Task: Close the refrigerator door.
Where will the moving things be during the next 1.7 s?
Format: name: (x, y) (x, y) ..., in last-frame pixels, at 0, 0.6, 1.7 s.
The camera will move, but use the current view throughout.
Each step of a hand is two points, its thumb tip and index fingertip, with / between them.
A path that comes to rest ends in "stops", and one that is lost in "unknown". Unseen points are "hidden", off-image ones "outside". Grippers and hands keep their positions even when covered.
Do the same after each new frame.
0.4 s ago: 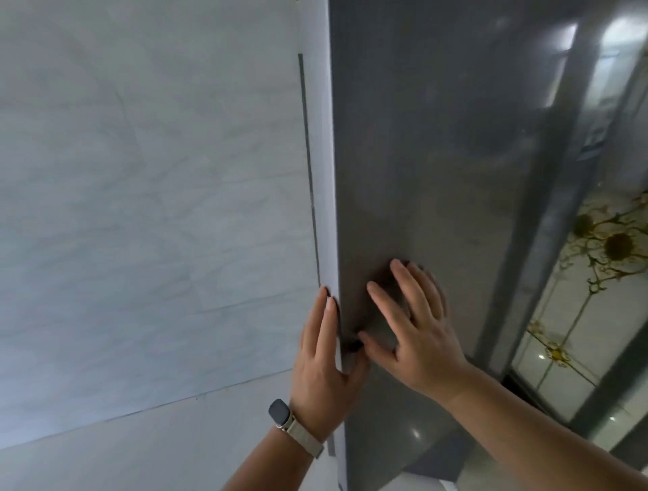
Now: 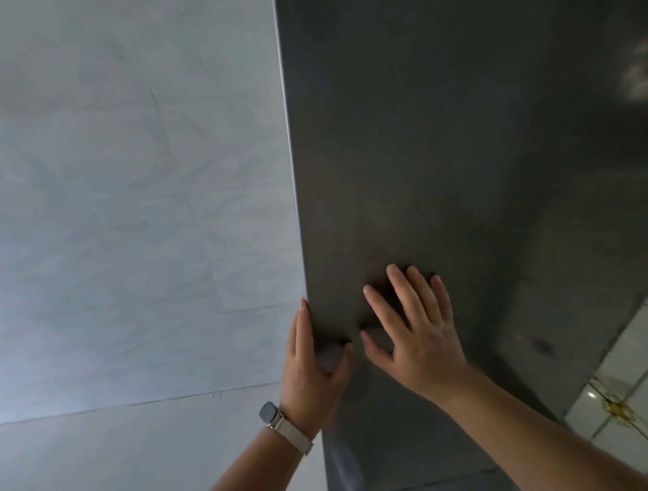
dark gray refrigerator door: (456, 218) (429, 201) (424, 190)
left hand: (349, 345)/(298, 292) (351, 288)/(303, 250) (346, 261)/(319, 220)
right hand: (365, 325)/(371, 282) (360, 279)/(361, 245) (364, 252)/(366, 223)

